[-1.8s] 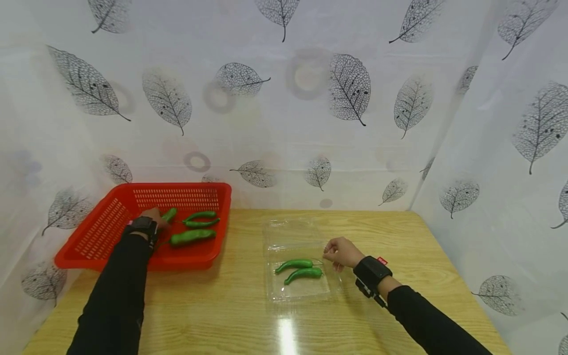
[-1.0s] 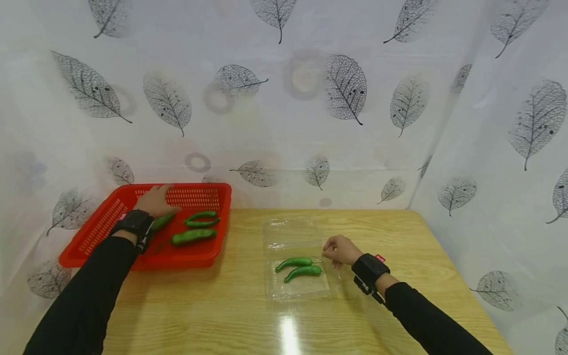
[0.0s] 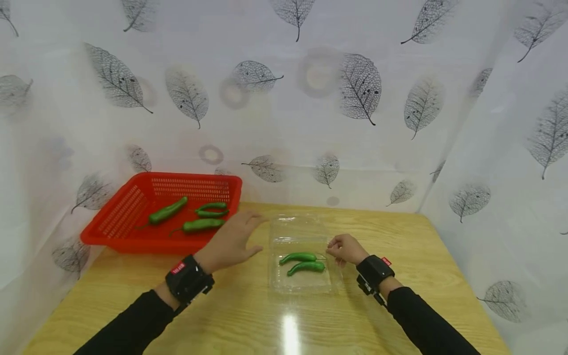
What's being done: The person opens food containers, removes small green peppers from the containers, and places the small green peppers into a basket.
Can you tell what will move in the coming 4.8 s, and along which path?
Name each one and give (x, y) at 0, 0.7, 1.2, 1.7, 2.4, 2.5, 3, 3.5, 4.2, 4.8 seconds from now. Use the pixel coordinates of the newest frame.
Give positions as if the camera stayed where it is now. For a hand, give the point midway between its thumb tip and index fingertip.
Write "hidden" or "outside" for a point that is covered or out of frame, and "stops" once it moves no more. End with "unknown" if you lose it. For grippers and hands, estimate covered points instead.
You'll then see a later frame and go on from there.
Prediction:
small green pepper: (306, 266) (306, 266) (308, 270) (308, 275) (307, 270) (307, 269) (275, 240) (219, 210) (210, 223) hidden
left hand: (264, 234) (308, 269) (308, 271) (310, 277) (309, 271) (308, 269) (278, 243) (222, 215) (209, 227) (207, 226)

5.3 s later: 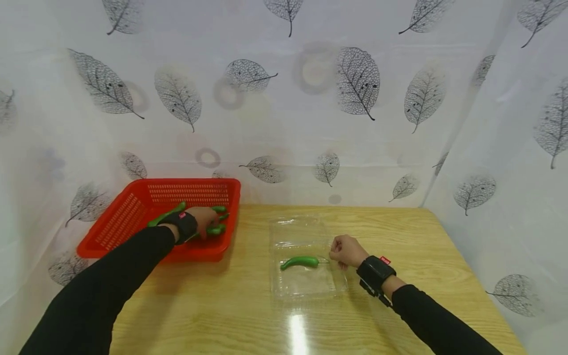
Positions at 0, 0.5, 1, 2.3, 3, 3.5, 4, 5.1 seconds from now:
curved green pepper with long stem: (300, 260) (300, 260) (300, 260) (300, 260) (300, 260) (300, 260) (309, 264) (307, 272)
left hand: (209, 235) (208, 241) (209, 241) (230, 214) (295, 251) (308, 266) stops

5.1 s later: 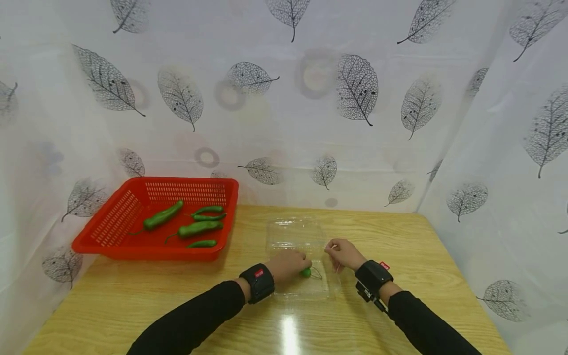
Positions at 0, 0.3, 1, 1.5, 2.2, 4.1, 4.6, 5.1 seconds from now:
curved green pepper with long stem: (304, 272) (304, 273) (291, 237) (231, 197) (171, 192) (171, 226) stops
left hand: (305, 269) (306, 269) (290, 239) (238, 201) (176, 195) (170, 223) unknown

